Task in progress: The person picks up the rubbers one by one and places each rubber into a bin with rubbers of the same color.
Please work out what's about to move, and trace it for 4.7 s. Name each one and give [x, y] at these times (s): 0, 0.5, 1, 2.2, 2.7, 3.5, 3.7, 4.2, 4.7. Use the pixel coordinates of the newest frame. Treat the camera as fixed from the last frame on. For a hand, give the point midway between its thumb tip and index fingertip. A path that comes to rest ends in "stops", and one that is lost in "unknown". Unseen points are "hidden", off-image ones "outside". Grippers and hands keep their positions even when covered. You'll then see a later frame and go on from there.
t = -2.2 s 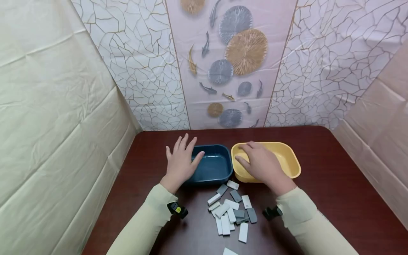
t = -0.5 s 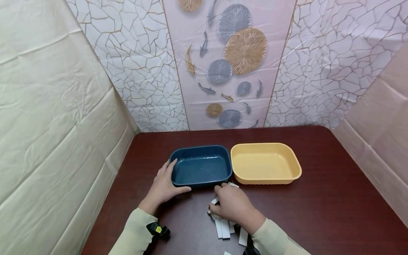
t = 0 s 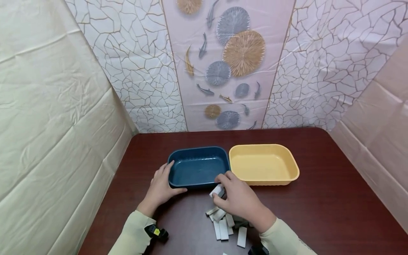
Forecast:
white rectangular eraser: [216, 191] [216, 174] [208, 152] [188, 160] [183, 163] stops
right hand: [219, 189] [217, 174] [211, 152] [193, 161] [188, 165] [186, 164] [186, 164] [187, 164] [189, 160]

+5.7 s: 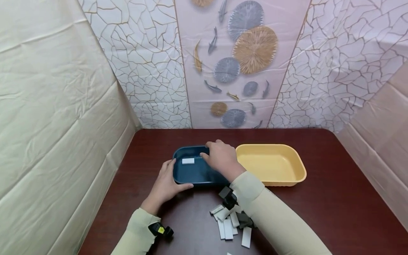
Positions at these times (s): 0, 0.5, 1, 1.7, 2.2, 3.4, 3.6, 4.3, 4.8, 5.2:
white rectangular eraser: [224, 214] [224, 214] [224, 214] [224, 214] [224, 214] [224, 214] [224, 214] [222, 198] [216, 176] [207, 167]
right hand: [208, 151] [221, 154] [238, 158] [259, 164] [240, 191] [230, 210] [230, 210] [230, 198] [223, 177] [214, 169]

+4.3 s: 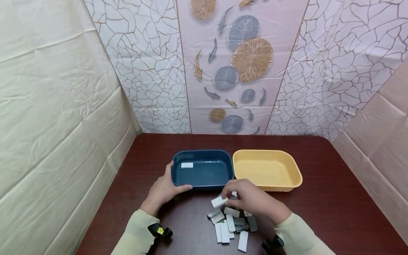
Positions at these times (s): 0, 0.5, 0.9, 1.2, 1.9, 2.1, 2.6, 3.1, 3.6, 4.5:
white rectangular eraser: [219, 201] [214, 179] [205, 170] [196, 169] [188, 171] stops
right hand: [227, 201] [221, 181] [212, 172] [204, 170] [196, 171] stops

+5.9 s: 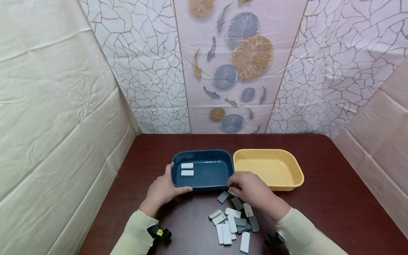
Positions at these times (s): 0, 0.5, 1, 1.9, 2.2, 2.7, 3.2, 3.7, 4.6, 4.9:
white rectangular eraser: [233, 212] [233, 212] [235, 214] [235, 206] [234, 203] [233, 205] [235, 205] [229, 193] [204, 173] [195, 176]
right hand: [232, 187] [235, 214] [236, 212] [235, 206] [236, 204] [243, 203] [242, 204] [237, 194] [211, 175] [202, 176]

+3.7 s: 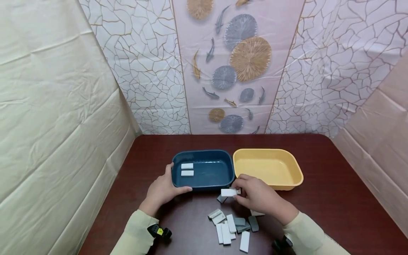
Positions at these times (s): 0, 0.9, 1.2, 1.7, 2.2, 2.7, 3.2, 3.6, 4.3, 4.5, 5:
white rectangular eraser: [229, 193] [204, 173] [195, 176] [189, 179] stops
right hand: [236, 194] [211, 175] [202, 176] [196, 178] [195, 179] [194, 180] [194, 180] [196, 178] [231, 176] [232, 193] [234, 220]

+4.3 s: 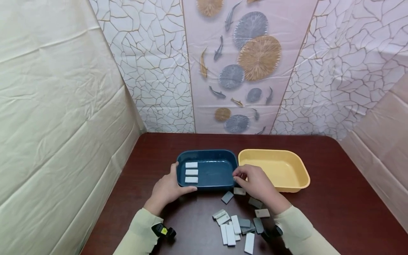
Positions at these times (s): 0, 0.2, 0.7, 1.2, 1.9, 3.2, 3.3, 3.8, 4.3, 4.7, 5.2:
white rectangular eraser: [236, 225] [236, 225] [236, 225] [237, 227] [238, 227] [223, 174] [219, 169] [210, 161] [205, 162] stops
left hand: [191, 173] [191, 174] [189, 170] [181, 159] [183, 161] stops
right hand: [236, 177] [238, 194] [239, 222] [241, 224] [243, 224] [229, 176] [225, 171] [216, 162] [211, 162] stops

